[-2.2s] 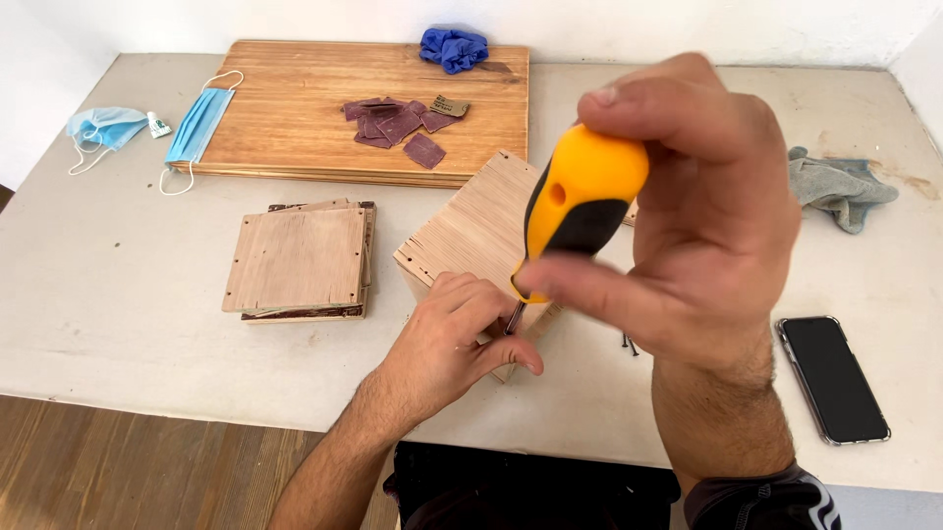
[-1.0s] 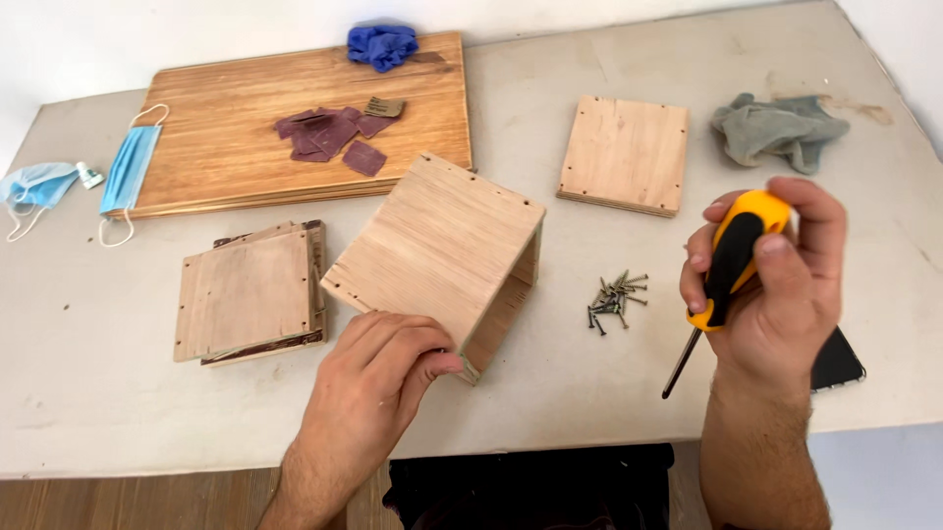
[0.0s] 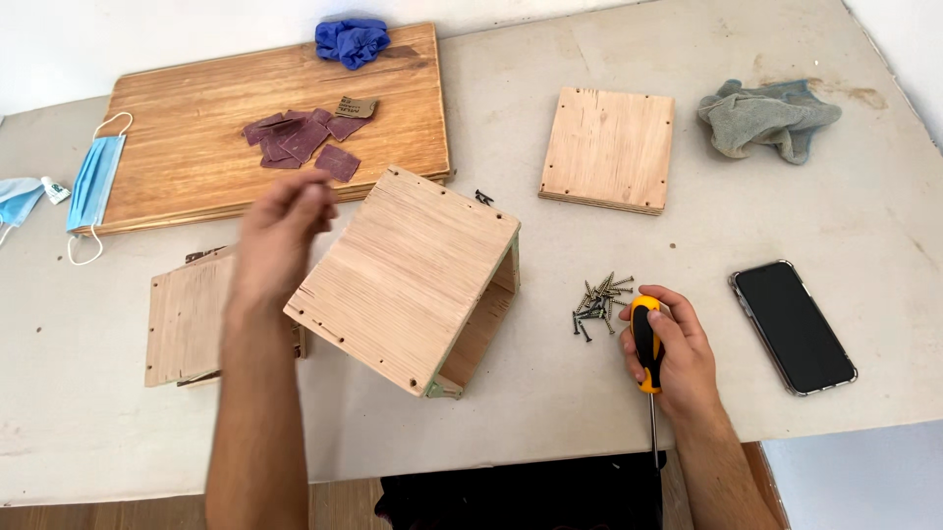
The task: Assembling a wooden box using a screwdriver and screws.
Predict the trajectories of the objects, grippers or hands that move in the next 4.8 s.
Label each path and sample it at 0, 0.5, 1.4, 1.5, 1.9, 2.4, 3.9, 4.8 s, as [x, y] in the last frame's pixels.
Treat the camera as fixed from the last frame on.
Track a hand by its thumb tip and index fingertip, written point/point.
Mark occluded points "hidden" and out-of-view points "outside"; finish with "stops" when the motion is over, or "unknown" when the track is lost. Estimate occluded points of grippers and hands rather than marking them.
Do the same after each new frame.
yellow and black screwdriver: [648, 358] [643, 358] [483, 311] [503, 290] [644, 240] [755, 270] [517, 406] [575, 360]
square plywood panel: [404, 277] [404, 277] [394, 284] [400, 287] [515, 206] [634, 157] [599, 159] [599, 159]
U-shaped wooden box frame: [479, 327] [479, 327] [479, 327] [479, 327] [479, 327] [433, 307] [444, 309] [447, 377]
left hand: [316, 194]/[325, 176] [351, 192]/[368, 181] [307, 328]/[302, 286] [313, 326]/[307, 277] [291, 348]/[295, 285] [341, 352]/[339, 307] [393, 379]/[390, 366] [342, 337]/[390, 306]
right hand: [652, 316]/[641, 292] [641, 320]/[629, 293] [466, 296]/[454, 283] [463, 295]/[460, 280] [607, 223]/[598, 225] [658, 187]/[657, 185] [485, 410]/[503, 412] [533, 288]/[514, 302]

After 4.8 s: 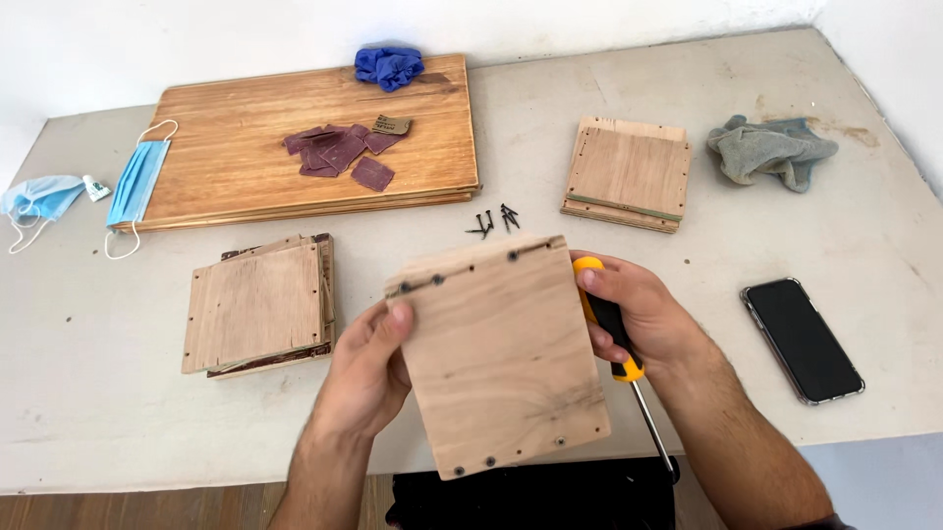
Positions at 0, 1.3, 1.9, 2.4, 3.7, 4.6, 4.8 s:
yellow and black screwdriver: [616, 342] [650, 207] [567, 189] [547, 204] [590, 200] [517, 222] [553, 184]
U-shaped wooden box frame: [498, 353] [476, 257] stops
metal screw: [560, 442] [527, 314] hidden hidden [532, 310] hidden hidden
left hand: [402, 313]/[437, 294] [467, 294]/[481, 281] [538, 304]/[550, 301] [535, 309]/[537, 315] [533, 317]/[553, 314] [499, 315]/[517, 322] [522, 310]/[518, 328]
right hand: [580, 274]/[557, 290] [668, 159]/[664, 118] [561, 171]/[561, 91] [517, 227]/[534, 128] [549, 214]/[549, 205] [433, 239]/[473, 218] [688, 209]/[592, 224]

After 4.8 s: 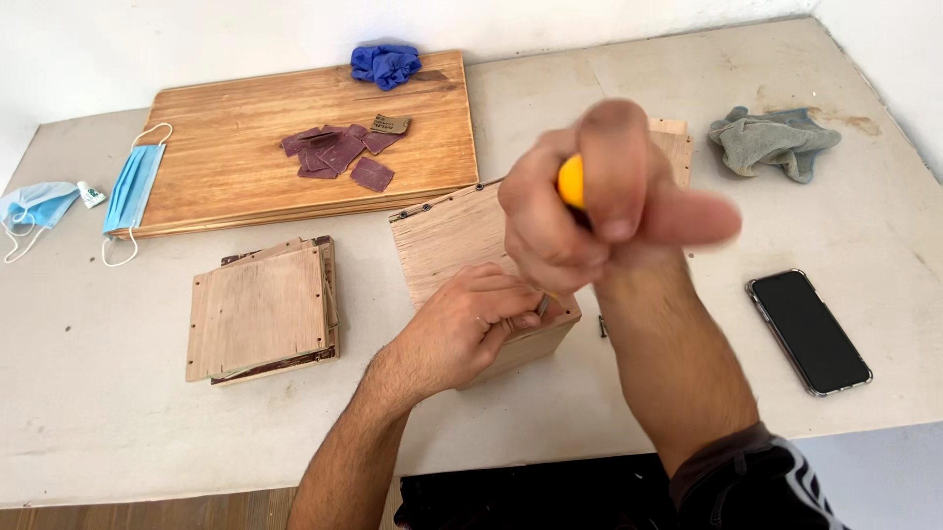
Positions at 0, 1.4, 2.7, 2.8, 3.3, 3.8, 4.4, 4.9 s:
yellow and black screwdriver: [573, 188] [544, 192] [605, 192] [563, 190] [613, 208] [572, 229] [497, 208] [631, 321]
left hand: [530, 310]/[526, 329] [547, 315]/[527, 323] [550, 315]/[532, 318] [549, 315]/[529, 320] [529, 303]/[539, 312] [537, 311]/[533, 324] [523, 303]/[550, 295] [538, 328]/[564, 310]
right hand: [720, 214]/[613, 229] [590, 119]/[530, 83] [658, 108]/[592, 177] [606, 102]/[532, 91] [561, 237]/[578, 251] [637, 156]/[585, 150] [522, 169]/[457, 123] [788, 413]/[698, 384]

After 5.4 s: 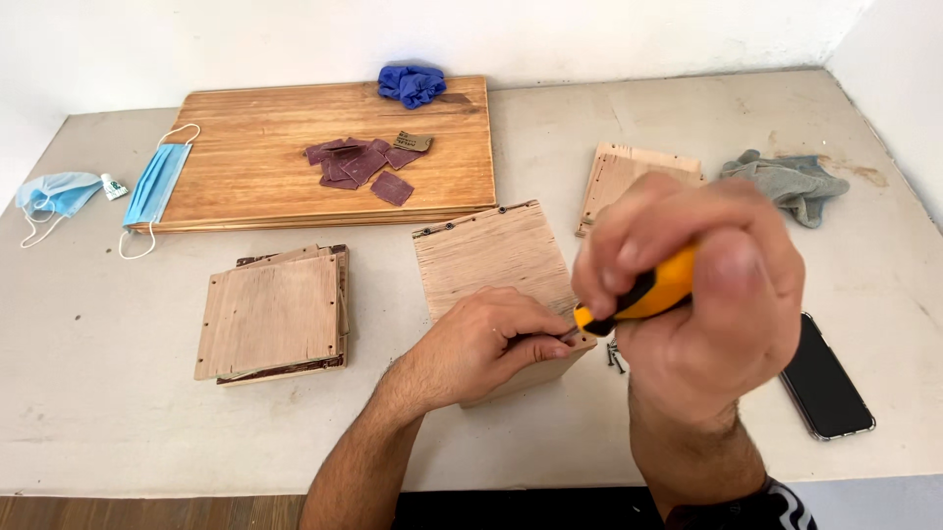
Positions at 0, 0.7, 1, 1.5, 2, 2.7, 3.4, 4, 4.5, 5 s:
yellow and black screwdriver: [641, 291] [638, 288] [611, 256] [627, 247] [671, 251] [692, 278] [599, 241] [645, 230] [677, 293] [604, 250]
left hand: [568, 351]/[579, 339] [570, 356]/[564, 345] [573, 356]/[556, 345] [573, 356]/[550, 346] [573, 359]/[557, 350] [576, 362]/[567, 346] [577, 356]/[560, 344] [577, 360]/[558, 352] [572, 359]/[569, 348] [574, 356]/[553, 350]
right hand: [730, 233]/[639, 262] [741, 236]/[667, 238] [726, 277]/[657, 291] [712, 170]/[652, 173] [820, 252]/[737, 287] [855, 332]/[747, 316] [564, 276]/[570, 244] [650, 196]/[686, 101] [759, 382]/[722, 354] [584, 256]/[646, 178]

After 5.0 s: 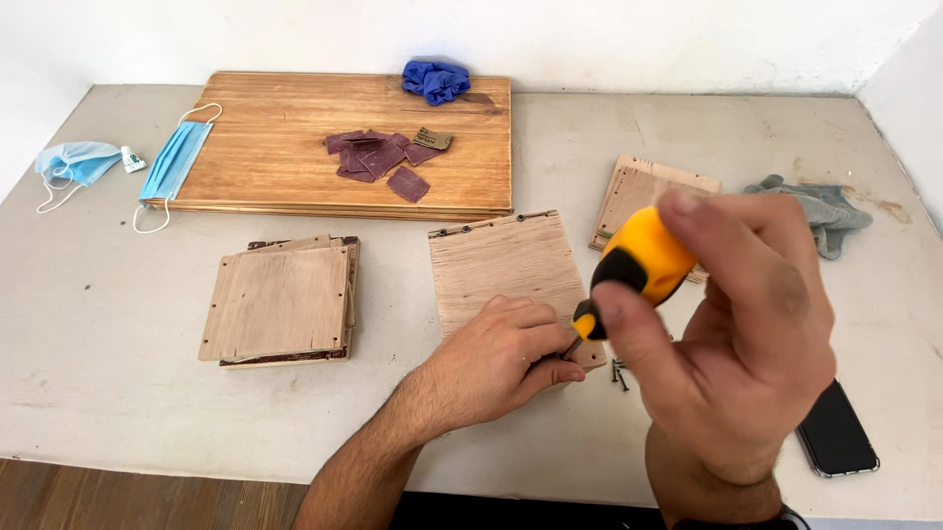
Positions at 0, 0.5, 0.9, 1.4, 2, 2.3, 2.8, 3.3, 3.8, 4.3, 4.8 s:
yellow and black screwdriver: [631, 272] [657, 302] [653, 298] [655, 310] [691, 316] [626, 299] [635, 271] [620, 290] [673, 259] [610, 277] [689, 305]
left hand: [583, 372]/[561, 364] [580, 374]/[577, 357] [581, 375]/[570, 361] [583, 376]/[570, 361] [582, 374]/[572, 356] [580, 374]/[570, 352] [582, 374]/[564, 359] [581, 371]/[576, 347] [579, 382]/[556, 358] [579, 381]/[557, 359] [579, 379]/[575, 357]
right hand: [608, 276]/[682, 204] [732, 305]/[689, 271] [632, 336]/[691, 245] [737, 320]/[724, 294] [761, 344]/[745, 257] [692, 315]/[676, 273] [688, 310]/[732, 187] [581, 365]/[661, 242] [753, 228]/[736, 163] [635, 324]/[665, 204] [774, 325]/[791, 276]

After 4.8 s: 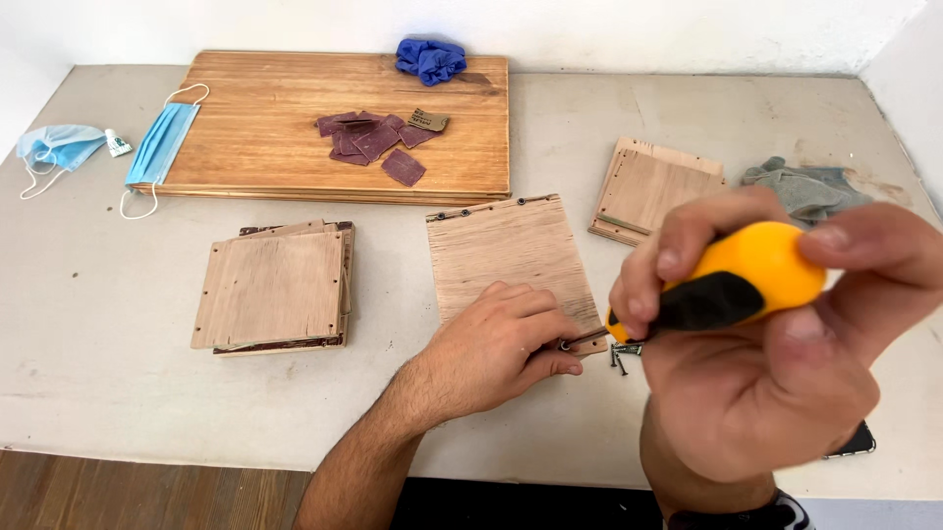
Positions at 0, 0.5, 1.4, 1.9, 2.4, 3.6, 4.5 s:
yellow and black screwdriver: [707, 290] [684, 218] [598, 233] [802, 276] [654, 266] [693, 258] [654, 292]
left hand: [581, 367]/[576, 344] [581, 361]/[558, 345] [581, 359]/[550, 346] [582, 359]/[576, 341] [585, 359]/[561, 350] [590, 360]/[577, 356] [577, 356]/[559, 352]
right hand: [802, 310]/[821, 257] [793, 182]/[705, 142] [569, 259]/[561, 163] [897, 341]/[791, 336] [661, 302]/[712, 201] [645, 282]/[758, 216] [586, 359]/[692, 235]

